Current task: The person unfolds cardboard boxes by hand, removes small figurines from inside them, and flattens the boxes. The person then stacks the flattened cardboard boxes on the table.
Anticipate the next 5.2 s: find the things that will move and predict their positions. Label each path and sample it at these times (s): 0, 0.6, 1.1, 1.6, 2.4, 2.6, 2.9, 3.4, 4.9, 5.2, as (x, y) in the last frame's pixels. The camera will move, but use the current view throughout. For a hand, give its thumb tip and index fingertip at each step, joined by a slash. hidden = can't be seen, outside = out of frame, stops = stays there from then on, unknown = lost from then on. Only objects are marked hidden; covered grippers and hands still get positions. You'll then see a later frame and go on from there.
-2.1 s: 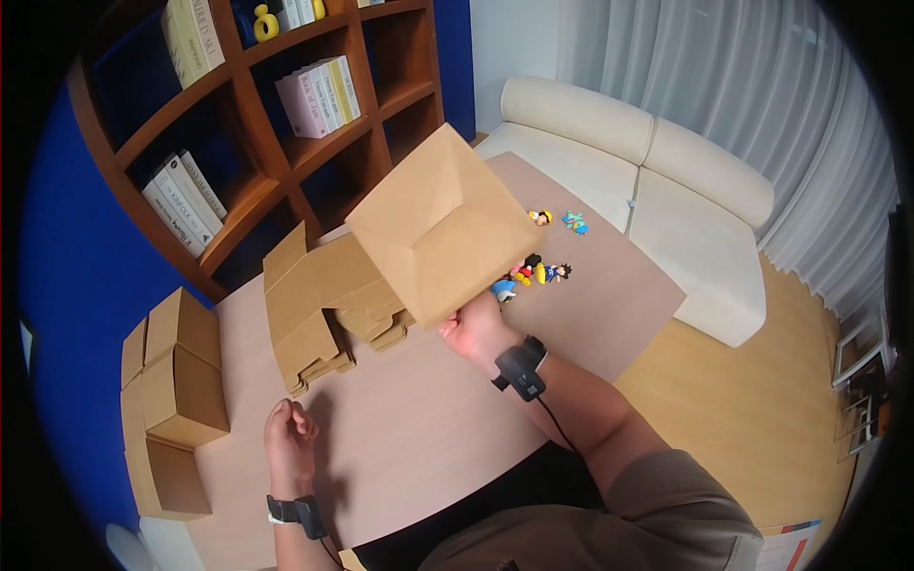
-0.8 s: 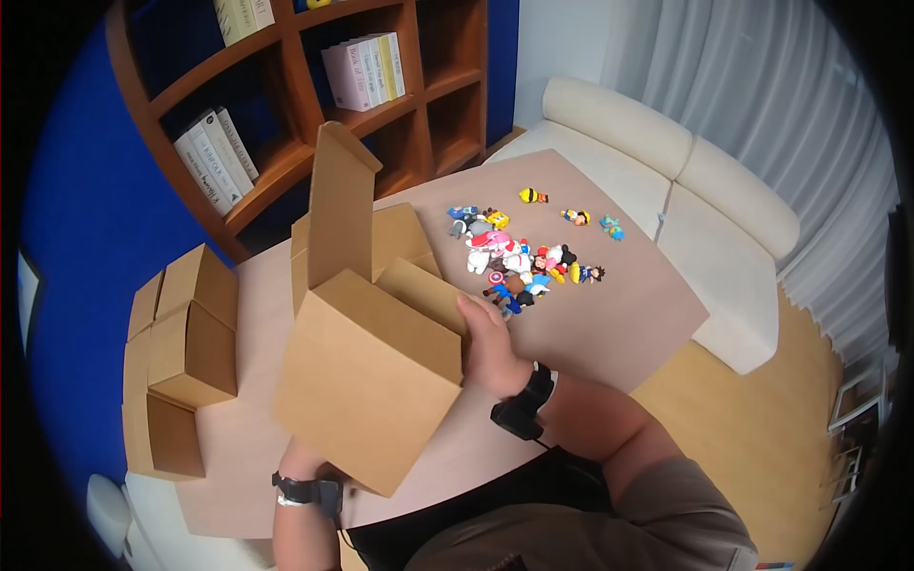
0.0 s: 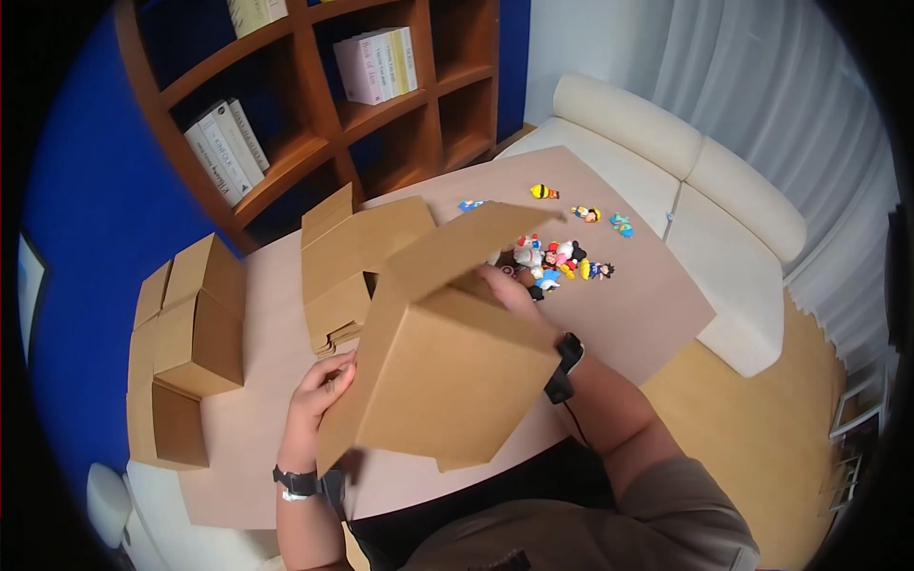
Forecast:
brown cardboard box: (443, 364) (292, 292) (376, 288) (369, 260) (365, 258) (366, 259) (370, 258) stops
left hand: (346, 377)/(353, 360) (283, 368)/(292, 356) (356, 389)/(326, 341) (329, 390)/(325, 350) (344, 335)/(317, 304) (352, 341)/(328, 305) (350, 343)/(330, 307) (346, 340)/(335, 313) (195, 361)/(167, 343) (206, 376)/(180, 363)
right hand: (476, 263)/(454, 263) (416, 392)/(427, 339) (413, 354)/(455, 269) (439, 319)/(468, 244) (403, 321)/(406, 263) (404, 320)/(406, 262) (406, 314)/(415, 260) (420, 290)/(424, 260) (509, 364)/(504, 362) (538, 383)/(532, 379)

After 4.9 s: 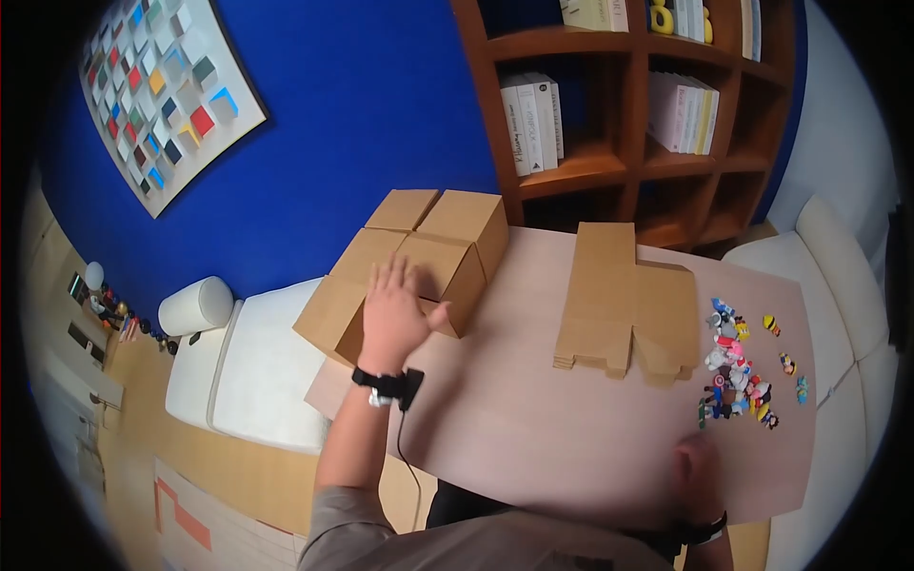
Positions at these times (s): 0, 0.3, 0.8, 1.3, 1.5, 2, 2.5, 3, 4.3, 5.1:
brown cardboard box: (440, 281) (441, 291) (484, 371) (517, 394) (546, 425) (567, 428) (616, 437) (657, 429) (643, 462) (514, 415)
left hand: (447, 307)/(424, 275) (448, 323)/(424, 296) (393, 391)/(395, 366) (457, 423)/(472, 367) (492, 456)/(501, 388) (487, 395)/(501, 385) (596, 473)/(610, 456) (660, 481)/(661, 477) (625, 511)/(622, 521) (480, 392)/(497, 383)
right hand: (682, 455)/(681, 452) (684, 479)/(684, 474) (656, 488)/(655, 483) (572, 426)/(571, 374) (591, 460)/(597, 399) (623, 484)/(638, 433) (668, 444)/(666, 456) (618, 460)/(626, 436) (594, 496)/(590, 465) (729, 418)/(745, 396)

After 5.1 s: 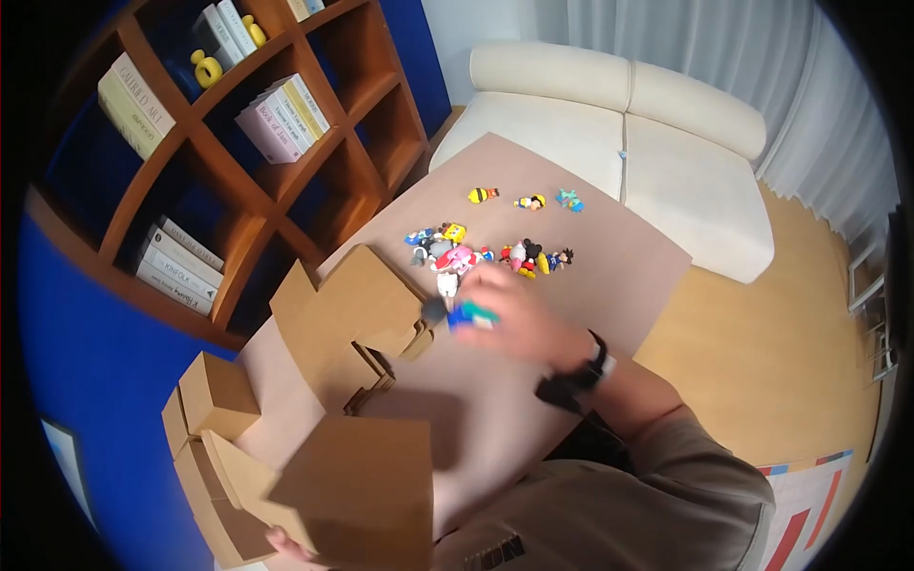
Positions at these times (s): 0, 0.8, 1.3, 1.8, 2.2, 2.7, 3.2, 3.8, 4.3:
brown cardboard box: (350, 492) (299, 482) (349, 479) (355, 467) (349, 403) (346, 371) (337, 376) (328, 327) (312, 324)
black-haired figurine in blue and green: (457, 314) (436, 289) stops
left hand: (295, 514)/(301, 494) (257, 471)/(266, 454) (265, 482)/(271, 465) (376, 510)/(331, 479) (358, 467)/(312, 437) (384, 429)/(322, 408) (359, 416)/(326, 393) (325, 415)/(317, 378) (347, 422)/(337, 378)
right hand: (461, 354)/(459, 319) (480, 261)/(485, 231) (475, 281)/(463, 251) (413, 482)/(366, 426) (394, 399)/(372, 385) (407, 373)/(407, 327) (412, 456)/(400, 354) (422, 339)/(405, 282) (367, 367)/(376, 279)

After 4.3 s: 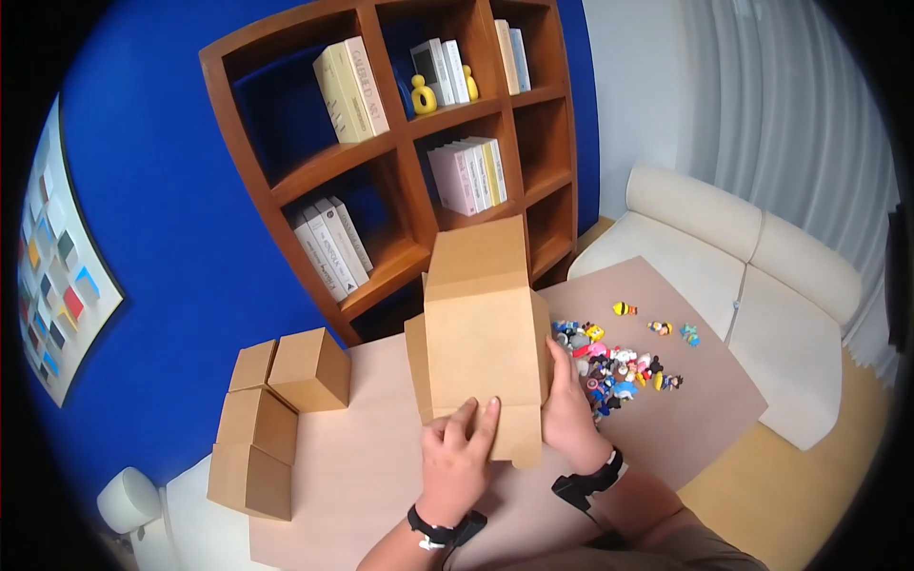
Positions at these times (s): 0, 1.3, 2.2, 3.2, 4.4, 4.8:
brown cardboard box: (486, 354) (476, 367) (483, 368) (474, 373) (465, 371) (465, 371)
left hand: (471, 443)/(493, 403) (465, 442)/(456, 400) (442, 417)/(446, 404) (423, 409)/(426, 402) (419, 408)/(411, 406) (418, 409)/(415, 409)
right hand: (511, 406)/(550, 341) (519, 401)/(524, 375) (521, 400)/(529, 381) (516, 408)/(524, 382) (512, 416)/(512, 386) (513, 416)/(514, 386)

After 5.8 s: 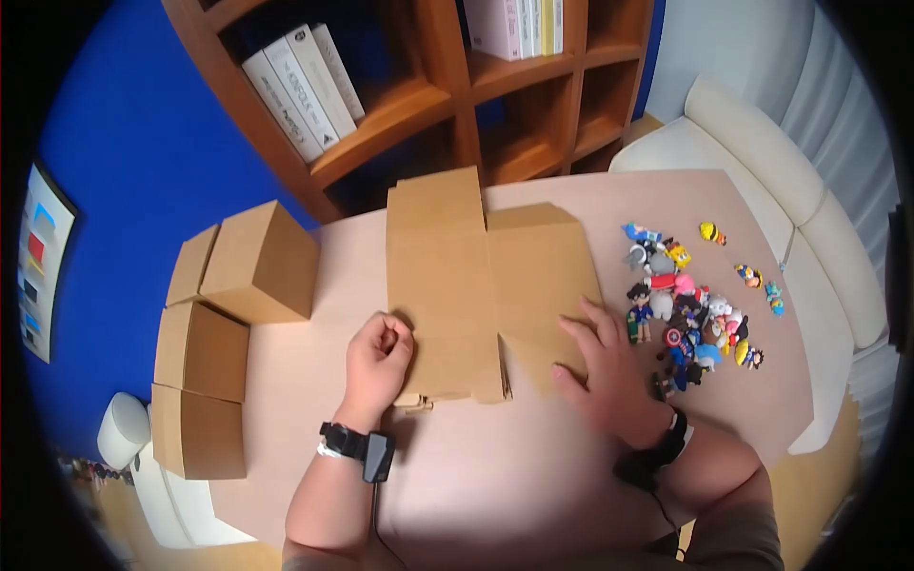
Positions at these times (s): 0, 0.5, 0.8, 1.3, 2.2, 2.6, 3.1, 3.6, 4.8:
left hand: (406, 339)/(405, 338) (405, 337)/(404, 337) (407, 336)/(404, 338) (403, 332)/(403, 333) (394, 343)/(384, 317) (409, 353)/(405, 332) stops
right hand: (563, 371)/(568, 322) (563, 370)/(568, 321) (563, 370)/(568, 320) (542, 390)/(564, 315) (541, 380)/(566, 314) (555, 373)/(563, 332) (552, 391)/(559, 343) stops

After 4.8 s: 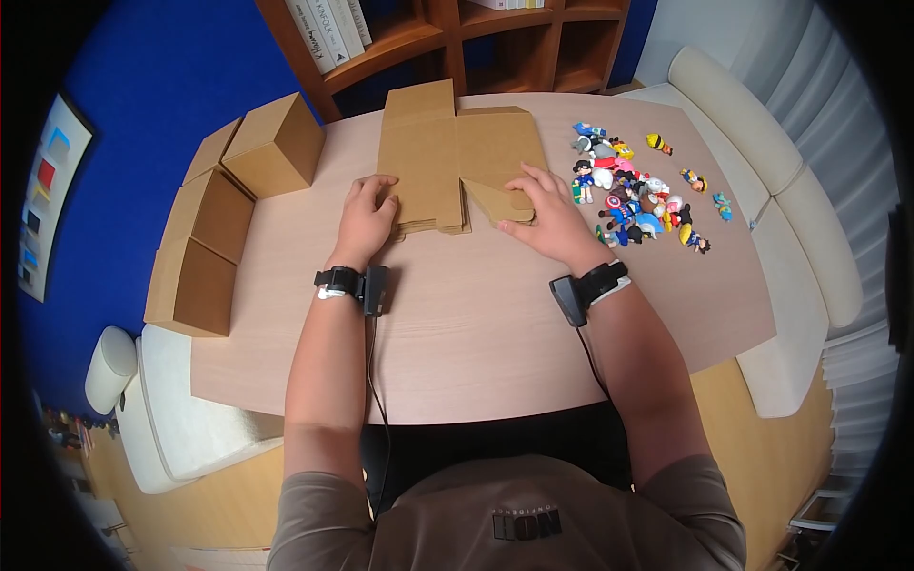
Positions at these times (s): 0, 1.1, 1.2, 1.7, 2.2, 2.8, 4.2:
brown cardboard box: (276, 144) (276, 144) (276, 144) (276, 144) (283, 145) (304, 200) (366, 290)
left hand: (390, 196)/(390, 182) (390, 198)/(389, 183) (391, 198)/(388, 182) (333, 171)/(305, 146) (274, 170)/(255, 137) (286, 204)/(277, 165) (284, 249)/(293, 188)
right hand: (504, 225)/(512, 187) (497, 236)/(513, 246) (496, 242)/(513, 250) (500, 263)/(509, 261) (470, 265)/(473, 267) (467, 265)/(464, 269) (475, 258)/(483, 239)

